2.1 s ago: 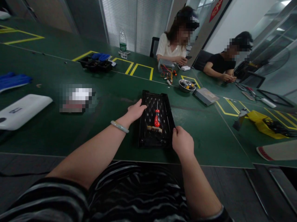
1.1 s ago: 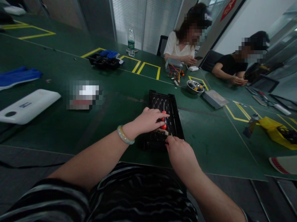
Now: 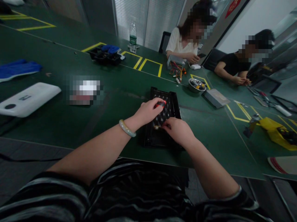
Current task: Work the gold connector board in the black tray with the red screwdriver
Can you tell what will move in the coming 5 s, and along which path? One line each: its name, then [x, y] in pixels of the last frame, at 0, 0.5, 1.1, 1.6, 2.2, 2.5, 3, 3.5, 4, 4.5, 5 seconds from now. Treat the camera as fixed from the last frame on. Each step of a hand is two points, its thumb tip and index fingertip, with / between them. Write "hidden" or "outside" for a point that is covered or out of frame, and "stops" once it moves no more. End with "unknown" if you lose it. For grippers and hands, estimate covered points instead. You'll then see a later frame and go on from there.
red and black screwdriver: [161, 104] [160, 104] [161, 104] [161, 104] [172, 104] [201, 111] [177, 119] [188, 115] [182, 115] [180, 117] [178, 122]
gold connector board: [161, 127] [160, 143] [159, 144] [159, 144] stops
left hand: [161, 106]/[165, 104] [161, 106]/[165, 104] [161, 106]/[165, 104] [161, 106]/[165, 104] [165, 101]/[166, 98] [154, 92]/[159, 94] [157, 96]/[161, 99] [159, 98]/[162, 101] [159, 99]/[162, 101] [160, 100]/[162, 101] [160, 105]/[163, 105]
right hand: [165, 126]/[164, 127] [165, 140]/[164, 141] [163, 141]/[164, 143] [164, 137]/[163, 137] [175, 108]/[173, 98] [207, 110]/[201, 100] [179, 119]/[176, 106] [189, 115]/[189, 100] [184, 111]/[182, 105] [182, 114]/[181, 104] [180, 129]/[175, 111]

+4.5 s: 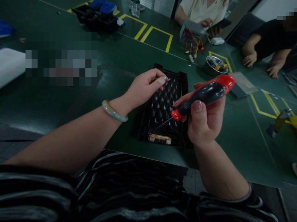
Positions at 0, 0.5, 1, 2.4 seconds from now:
red and black screwdriver: [191, 105] [189, 114] hidden [192, 119]
left hand: [164, 79]/[167, 82] [164, 88]/[167, 88] [165, 92]/[168, 91] [164, 92]/[168, 92]
right hand: [196, 101]/[196, 85] [190, 127]/[185, 95] unknown

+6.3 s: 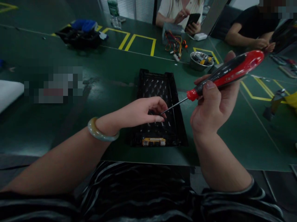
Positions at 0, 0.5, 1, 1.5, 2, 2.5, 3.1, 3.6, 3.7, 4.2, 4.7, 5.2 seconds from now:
red and black screwdriver: [210, 84] [216, 85] [225, 83] [228, 88] [197, 90] [193, 93] [193, 92] [216, 97] [221, 100] [200, 107] stops
left hand: [164, 121]/[166, 113] [166, 117]/[165, 111] [165, 110]/[166, 107] [164, 111]/[164, 109] [167, 132]/[167, 133] [164, 135]/[164, 137] [164, 135]/[164, 137] [166, 135]/[165, 135] [166, 134]/[166, 135] [164, 136]/[166, 135] [165, 135]/[166, 133] [164, 136]/[166, 136]
right hand: [205, 85]/[223, 62] [215, 82]/[242, 55] [222, 82]/[257, 52] [222, 88]/[266, 52] [186, 99]/[208, 63] [184, 101]/[203, 65] [184, 99]/[202, 65] [210, 98]/[231, 64] [218, 102]/[235, 65] [185, 118]/[203, 75] [183, 120]/[200, 75] [183, 122]/[201, 77]

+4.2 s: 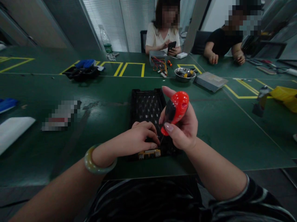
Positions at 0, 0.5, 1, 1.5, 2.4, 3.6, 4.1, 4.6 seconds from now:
red and black screwdriver: [171, 116] [170, 117] [171, 117] [167, 119] [168, 119] hidden [161, 116] [159, 120]
right hand: [163, 126]/[167, 92] [161, 128]/[164, 93] [162, 130]/[165, 94] [160, 133]/[160, 95] [161, 133]/[163, 94] unknown

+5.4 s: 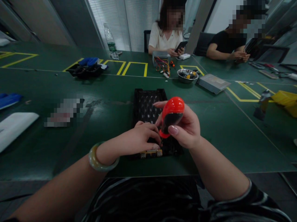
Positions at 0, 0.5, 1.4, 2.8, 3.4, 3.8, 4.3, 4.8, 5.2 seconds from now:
red and black screwdriver: [169, 121] [181, 101] [182, 100] [185, 108] [180, 110] [181, 111] [181, 114] [183, 116] [193, 111]
left hand: [159, 147]/[161, 145] [159, 145]/[162, 145] [158, 131]/[160, 125] [162, 145]/[163, 146] [162, 145]/[163, 149] [162, 144]/[164, 148] [162, 146]/[164, 150] [161, 149]/[164, 149] [160, 145]/[162, 144]
right hand: [166, 132]/[160, 107] [179, 103]/[185, 87] [179, 99]/[185, 87] [187, 104]/[179, 90] [179, 108]/[174, 94] [181, 111]/[173, 95] [178, 114]/[177, 96] [184, 114]/[180, 97] [198, 105]/[193, 90]

